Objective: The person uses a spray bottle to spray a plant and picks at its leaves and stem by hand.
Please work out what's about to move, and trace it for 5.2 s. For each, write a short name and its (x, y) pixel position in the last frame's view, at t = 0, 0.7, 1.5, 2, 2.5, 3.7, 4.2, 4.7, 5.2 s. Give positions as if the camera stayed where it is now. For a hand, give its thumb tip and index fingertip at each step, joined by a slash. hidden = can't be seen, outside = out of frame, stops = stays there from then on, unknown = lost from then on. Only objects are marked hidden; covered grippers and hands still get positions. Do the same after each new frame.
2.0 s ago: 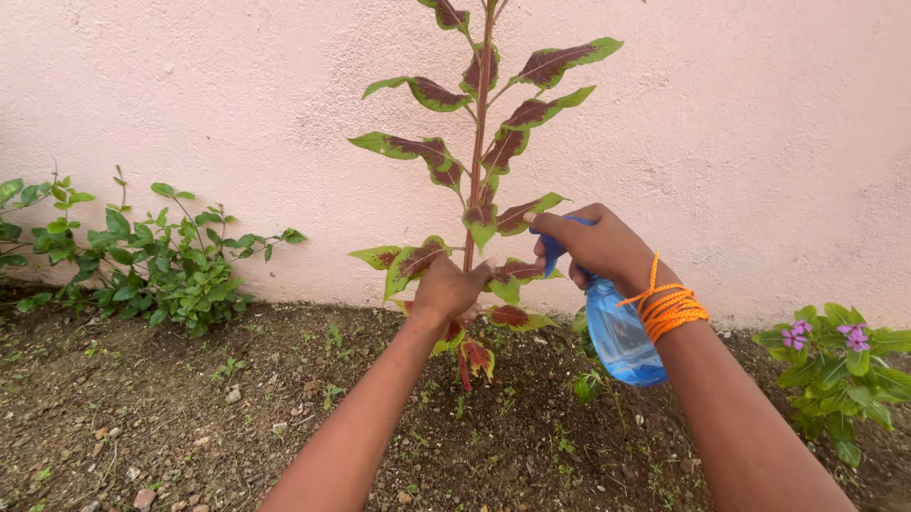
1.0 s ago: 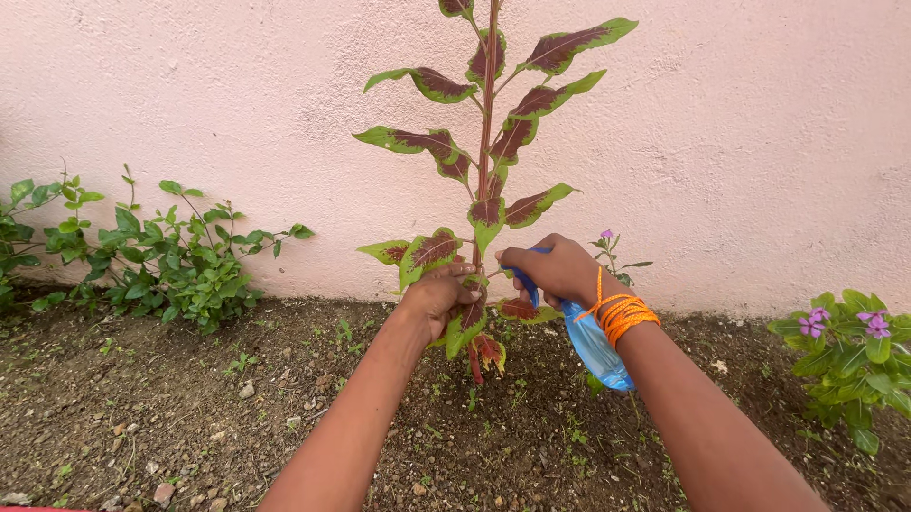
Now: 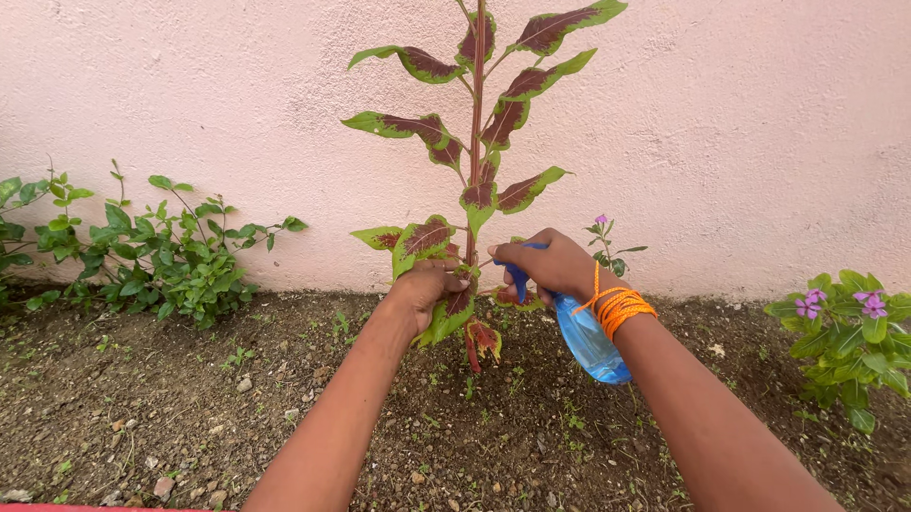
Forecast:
blue spray bottle: (578, 324) (580, 329) (572, 330) (575, 327) (570, 328) (565, 321) (567, 325) (575, 310) (599, 291)
left hand: (463, 284)/(458, 265) (462, 278)/(469, 263) (459, 289)/(460, 259) (452, 281)/(452, 260) (456, 286)/(455, 255) (447, 283)/(445, 255) (460, 279)/(459, 266) (454, 261)/(453, 249) (494, 248)/(469, 234)
right hand: (496, 252)/(512, 285) (488, 265)/(503, 290) (480, 258)/(504, 291) (489, 254)/(509, 287) (478, 257)/(504, 292) (467, 254)/(494, 286) (464, 270)/(493, 298) (490, 238)/(512, 267) (544, 187)/(547, 224)

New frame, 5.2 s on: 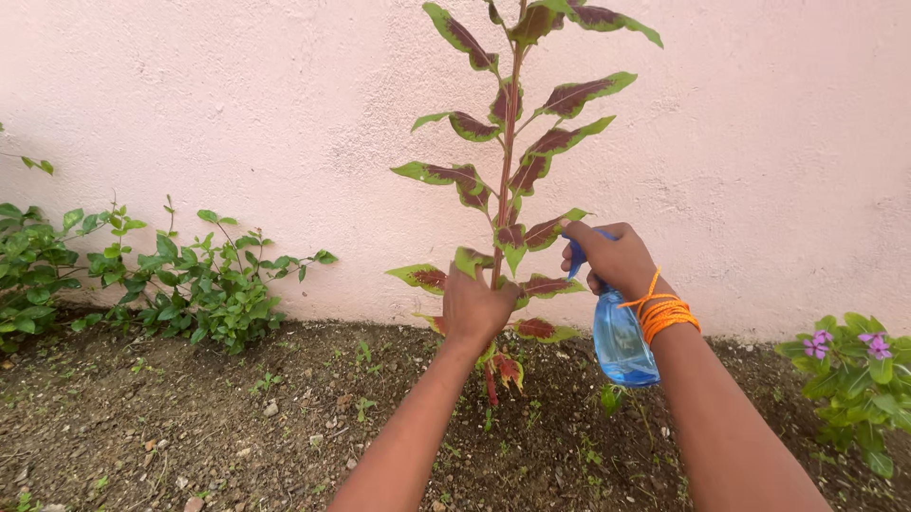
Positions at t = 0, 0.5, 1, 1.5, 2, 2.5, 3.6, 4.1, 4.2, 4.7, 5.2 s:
blue spray bottle: (616, 321) (657, 303) (675, 287) (665, 311) (661, 326) (640, 331) (649, 340) (661, 335) (663, 334) (657, 332) (670, 335)
left hand: (514, 279)/(491, 266) (523, 232)/(527, 249) (517, 250)/(526, 253) (523, 250)/(520, 253) (523, 270)/(520, 265) (522, 276)/(520, 264) (530, 257)/(528, 254) (549, 274)/(530, 257) (551, 277)/(530, 258) (551, 273)/(528, 260) (537, 264)/(537, 264)
right hand: (562, 223)/(565, 257) (612, 195)/(610, 231) (622, 176)/(617, 216) (586, 215)/(592, 254) (571, 241)/(595, 279) (563, 242)/(586, 283) (564, 255)/(583, 294) (575, 245)/(590, 282) (576, 246)/(593, 285) (576, 244)/(587, 281) (578, 253)/(596, 290)

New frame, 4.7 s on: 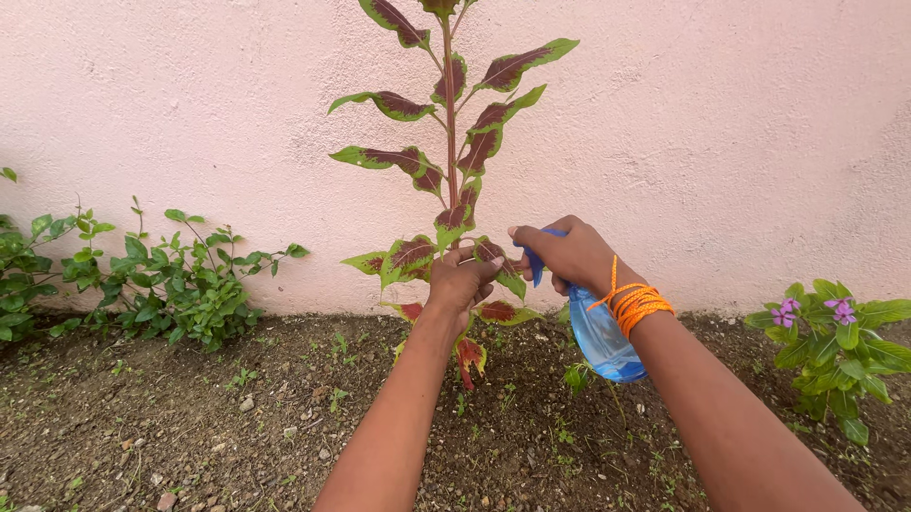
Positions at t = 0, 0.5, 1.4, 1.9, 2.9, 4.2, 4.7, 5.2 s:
blue spray bottle: (594, 319) (607, 322) (607, 325) (606, 325) (588, 311) (520, 371) (529, 379) (533, 380)
left hand: (500, 264)/(481, 251) (487, 255)/(488, 255) (500, 267)/(498, 269) (491, 255)/(488, 259) (446, 258)/(458, 243) (435, 303)/(433, 297) (436, 311)/(442, 301) (449, 309)/(445, 306)
right hand: (513, 233)/(527, 270) (516, 242)/(537, 278) (517, 246)/(538, 283) (515, 250)/(537, 287) (502, 226)/(515, 264) (448, 300)/(460, 328) (468, 301)/(475, 330) (464, 306)/(472, 336)

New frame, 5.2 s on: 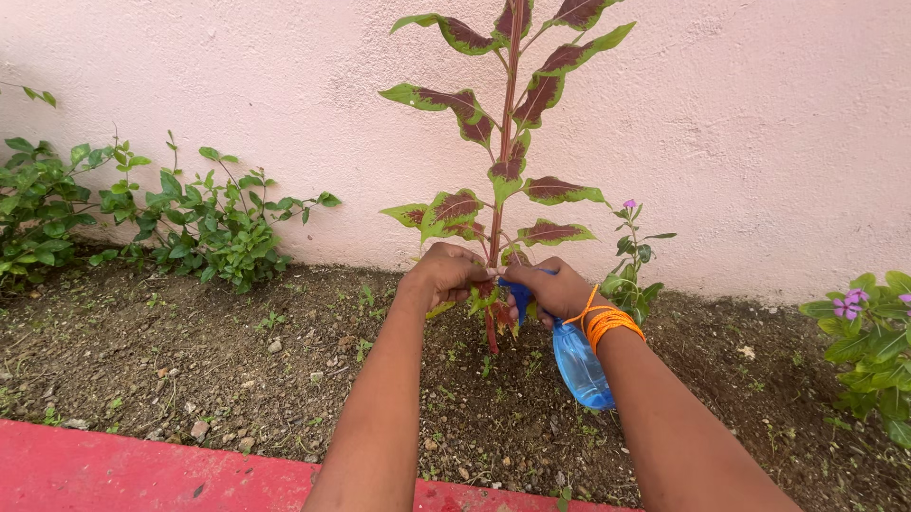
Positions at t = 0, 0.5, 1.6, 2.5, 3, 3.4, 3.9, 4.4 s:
blue spray bottle: (574, 351) (581, 353) (539, 365) (535, 366) (537, 364) stops
left hand: (488, 272)/(483, 269) (474, 245)/(478, 255) (461, 283)/(458, 278) (467, 318)/(465, 305) (458, 316)/(465, 300) (456, 316)/(459, 300) (453, 302)/(452, 291) (452, 297)/(454, 293)
right hand: (508, 269)/(512, 302) (511, 277)/(517, 308) (491, 280)/(496, 309) (487, 279)/(489, 309) (478, 284)/(485, 314) (470, 295)/(484, 325) (471, 296)/(487, 327) (472, 288)/(482, 320)

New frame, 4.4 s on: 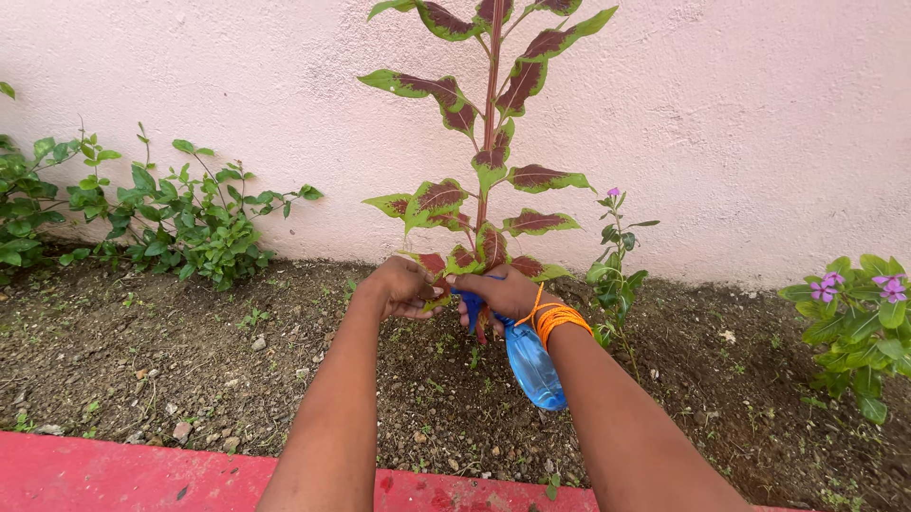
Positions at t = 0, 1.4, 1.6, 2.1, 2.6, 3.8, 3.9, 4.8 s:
blue spray bottle: (527, 353) (568, 357) (569, 357) (558, 359) (553, 357) stops
left hand: (434, 291)/(437, 287) (485, 303)/(475, 295) (477, 315)/(472, 299) (471, 312)/(456, 288) (469, 321)/(469, 300) (466, 324)/(467, 306) (466, 325)/(466, 305) (455, 314)/(453, 289)
right hand: (453, 282)/(465, 314) (505, 277)/(518, 306) (505, 280)/(514, 305) (490, 284)/(506, 314) (482, 285)/(501, 318) (481, 288)/(496, 319) (481, 291)/(493, 318) (474, 301)/(487, 332)

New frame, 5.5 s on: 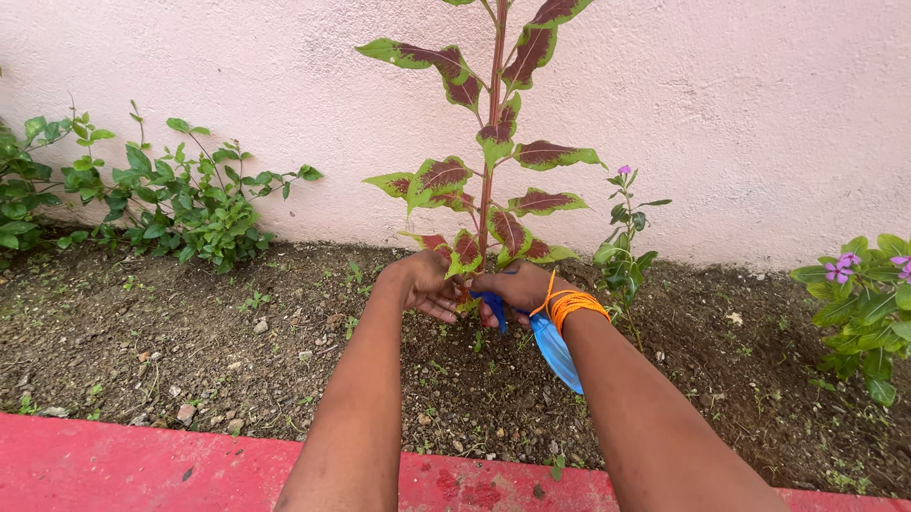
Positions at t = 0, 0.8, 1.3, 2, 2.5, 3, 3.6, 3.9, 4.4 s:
blue spray bottle: (549, 341) (547, 341) (547, 341) (553, 338) (586, 314) (625, 311) (656, 320) (625, 330) (600, 333)
left hand: (452, 293)/(447, 266) (451, 290)/(451, 270) (451, 295)/(450, 264) (462, 281)/(465, 276) (510, 235)/(508, 232) (535, 223)/(540, 227) (509, 283)/(507, 277) (516, 292)/(502, 272) (511, 284)/(498, 274)
right hand: (473, 285)/(485, 314) (472, 282)/(486, 315) (474, 275)/(490, 304) (490, 259)/(508, 290) (559, 214)/(554, 244) (590, 208)/(585, 237) (584, 227)/(587, 258) (553, 246)/(560, 280) (534, 252)/(535, 284)

